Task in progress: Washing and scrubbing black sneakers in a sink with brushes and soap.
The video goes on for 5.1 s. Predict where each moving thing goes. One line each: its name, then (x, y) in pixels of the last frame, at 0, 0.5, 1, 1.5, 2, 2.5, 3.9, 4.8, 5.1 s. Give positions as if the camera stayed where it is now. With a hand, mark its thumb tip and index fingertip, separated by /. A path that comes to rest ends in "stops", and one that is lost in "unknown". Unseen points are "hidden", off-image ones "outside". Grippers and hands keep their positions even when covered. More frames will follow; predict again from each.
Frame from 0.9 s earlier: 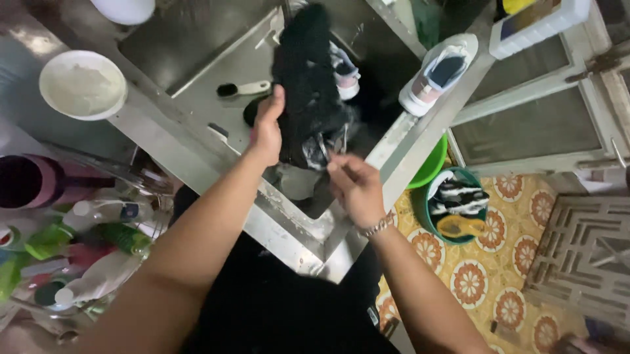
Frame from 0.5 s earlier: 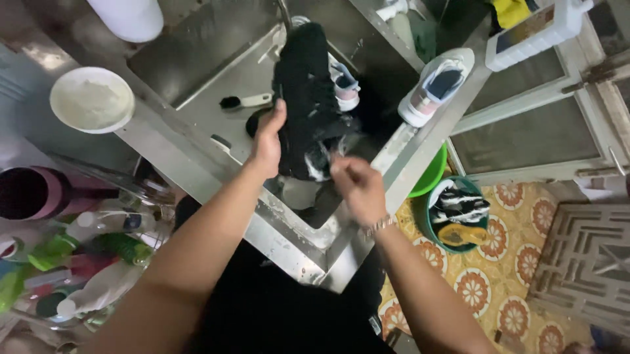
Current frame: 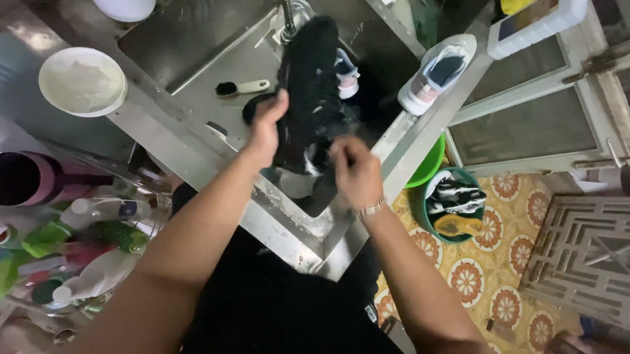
black sneaker: (310, 96) (303, 99) (309, 114) (319, 130) (330, 140) (333, 148) (327, 121) stops
dark scrubbing brush: (329, 152) (331, 152) (337, 158) (352, 180) (355, 180) (379, 178) (341, 173) (350, 149) (355, 151)
left hand: (279, 89)/(299, 95) (277, 88)/(310, 95) (283, 98)/(309, 104) (299, 114)/(316, 123) (314, 121)/(330, 133) (323, 126)/(336, 138) (304, 108)/(333, 118) (299, 101)/(326, 107) (298, 104)/(318, 110)
right hand: (336, 152)/(336, 150) (337, 154)/(336, 147) (342, 172)/(340, 162) (359, 191)/(356, 187) (372, 197)/(371, 193) (395, 182)/(390, 183) (346, 208)/(353, 169) (345, 166)/(344, 158) (347, 157)/(348, 156)

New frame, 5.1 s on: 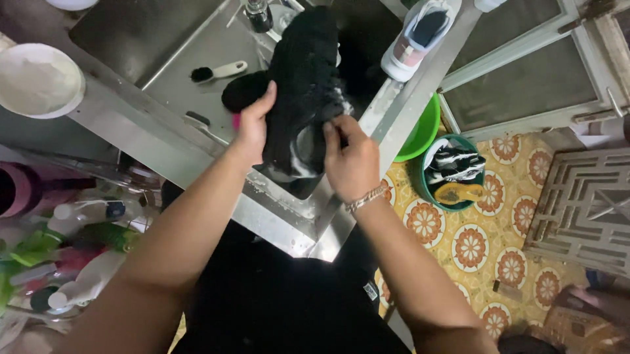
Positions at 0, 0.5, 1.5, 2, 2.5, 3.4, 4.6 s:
black sneaker: (300, 93) (280, 74) (288, 74) (296, 88) (290, 87) (296, 100) (286, 90)
dark scrubbing brush: (330, 128) (308, 149) (311, 142) (316, 148) (314, 161) (318, 177) (312, 152)
left hand: (267, 82)/(291, 87) (252, 79)/(278, 81) (267, 77)/(281, 91) (268, 85)/(286, 91) (260, 80)/(283, 83) (267, 92)/(287, 97) (252, 78)/(281, 85)
right hand: (322, 134)/(323, 134) (322, 156)/(321, 154) (322, 148)/(318, 149) (324, 157)/(321, 154) (331, 172)/(326, 161) (340, 192)/(337, 186) (320, 168)/(318, 156)

